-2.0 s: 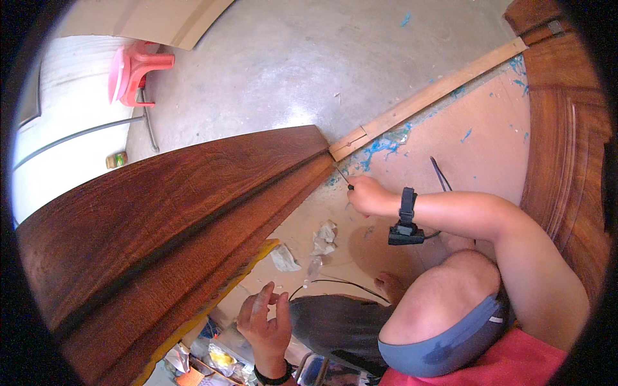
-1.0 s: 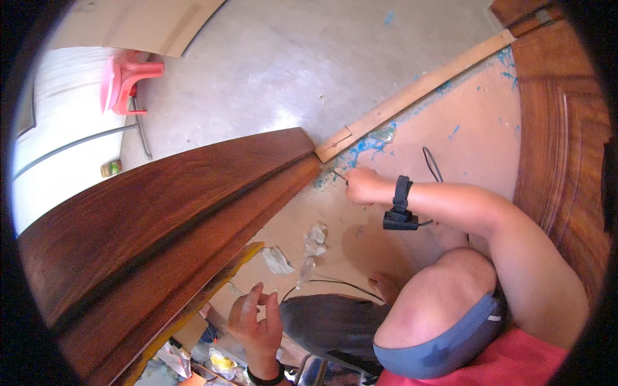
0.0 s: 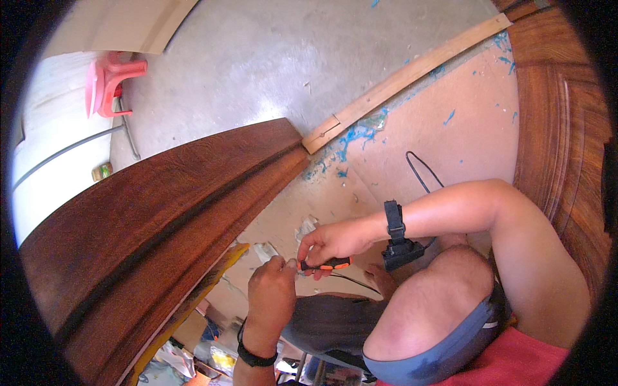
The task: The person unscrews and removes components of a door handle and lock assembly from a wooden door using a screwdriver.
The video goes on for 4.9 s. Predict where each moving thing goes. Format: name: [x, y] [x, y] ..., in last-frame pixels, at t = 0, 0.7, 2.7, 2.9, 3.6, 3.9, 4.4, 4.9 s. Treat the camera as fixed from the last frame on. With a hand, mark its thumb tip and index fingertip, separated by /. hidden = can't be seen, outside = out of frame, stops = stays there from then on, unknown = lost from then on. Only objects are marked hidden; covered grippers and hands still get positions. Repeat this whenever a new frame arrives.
black and orange screwdriver: [306, 265] [296, 276] [294, 277] [294, 277] [291, 278] [293, 275] [297, 283] [300, 275]
left hand: [292, 274]/[293, 262] [286, 284]/[283, 283] [284, 283]/[282, 283] [284, 283]/[282, 281] [281, 285]/[281, 283] [283, 282]/[282, 281] [289, 289]/[286, 290] [293, 281]/[290, 280]
right hand: [310, 268]/[304, 265] [311, 168]/[315, 164] [314, 164]/[319, 159] [314, 163]/[318, 157] [312, 164]/[319, 166] [319, 176]/[323, 176] [305, 175]/[306, 166] [309, 184]/[305, 173]

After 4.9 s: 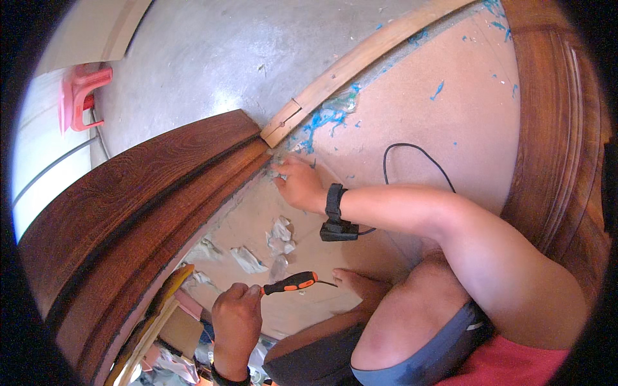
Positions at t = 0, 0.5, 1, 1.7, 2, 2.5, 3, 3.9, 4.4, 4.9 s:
left hand: [260, 297]/[257, 296] [254, 292]/[251, 293] [249, 290]/[246, 290] [249, 290]/[245, 291] [248, 292]/[244, 293] [248, 295]/[245, 297] [247, 296]/[243, 297] [251, 301]/[250, 301] stops
right hand: [276, 182]/[272, 169] [274, 179]/[274, 163] [273, 182]/[273, 164] [278, 174]/[277, 166] [274, 181]/[272, 170] [270, 170]/[274, 161] [271, 166]/[273, 164] [274, 158]/[279, 163] [279, 164]/[283, 167] [274, 162]/[278, 161]

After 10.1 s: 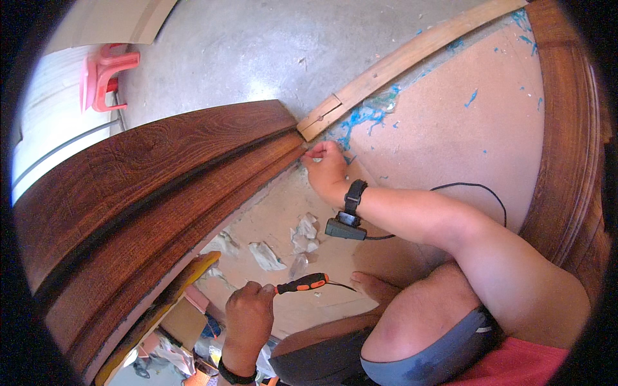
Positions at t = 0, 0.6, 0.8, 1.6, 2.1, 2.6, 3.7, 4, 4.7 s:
black and orange screwdriver: [281, 289] [282, 288] [283, 288] [283, 288] [288, 278] [288, 280] stops
right hand: [304, 158]/[315, 152] [306, 154]/[313, 154] [307, 157]/[314, 158] [301, 163]/[307, 154] [288, 190]/[281, 181] [261, 205]/[259, 204] [253, 198]/[260, 203] stops

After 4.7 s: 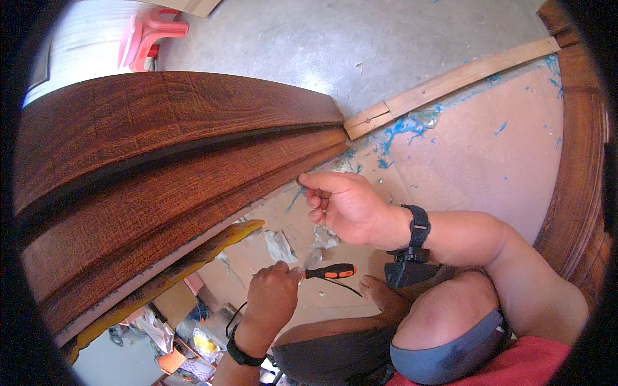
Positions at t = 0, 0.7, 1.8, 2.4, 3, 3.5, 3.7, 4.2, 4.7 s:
black and orange screwdriver: [308, 273] [308, 276] [336, 240] [347, 212] [375, 182] [375, 178] [377, 181] [380, 183] [397, 172]
left hand: [297, 278]/[295, 279] [298, 281]/[297, 279] [322, 247]/[324, 238] [335, 220]/[336, 211] [307, 188]/[310, 190] [307, 185]/[310, 185] [305, 187]/[306, 185] [303, 186]/[303, 186] [298, 183]/[300, 185]
right hand: [302, 179]/[308, 185] [298, 180]/[302, 188] [349, 243]/[355, 237] [364, 227]/[360, 216] [394, 196]/[387, 172] [395, 189]/[387, 172] [397, 189]/[389, 174] [400, 191]/[392, 176] [415, 184]/[407, 169]

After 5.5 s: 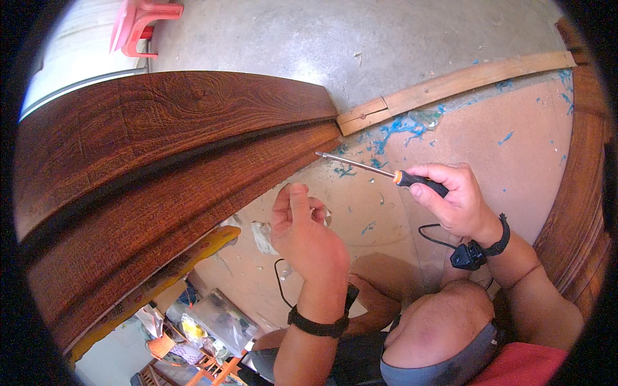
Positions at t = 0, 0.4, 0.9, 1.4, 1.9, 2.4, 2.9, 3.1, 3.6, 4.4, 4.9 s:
black and orange screwdriver: [397, 177] [395, 177] [394, 179] [390, 181] [392, 183] [390, 183] [388, 184] [389, 184] [388, 186] [362, 201] [361, 203]
left hand: [294, 187]/[293, 189] [286, 182]/[288, 183] [286, 182]/[286, 187] [296, 179]/[295, 183] [291, 180]/[292, 187] [290, 187]/[289, 193] [282, 184]/[283, 185] [284, 183]/[286, 187] [286, 188]/[283, 196] [296, 193]/[302, 181] [300, 190]/[308, 184]
right hand: [413, 189]/[405, 178] [412, 191]/[403, 178] [408, 192]/[401, 178] [406, 195]/[399, 181] [407, 197]/[401, 183] [406, 196]/[399, 184] [404, 198]/[399, 185] [404, 198]/[398, 185] [405, 200]/[398, 187] [378, 217]/[373, 201] [378, 218]/[370, 203]

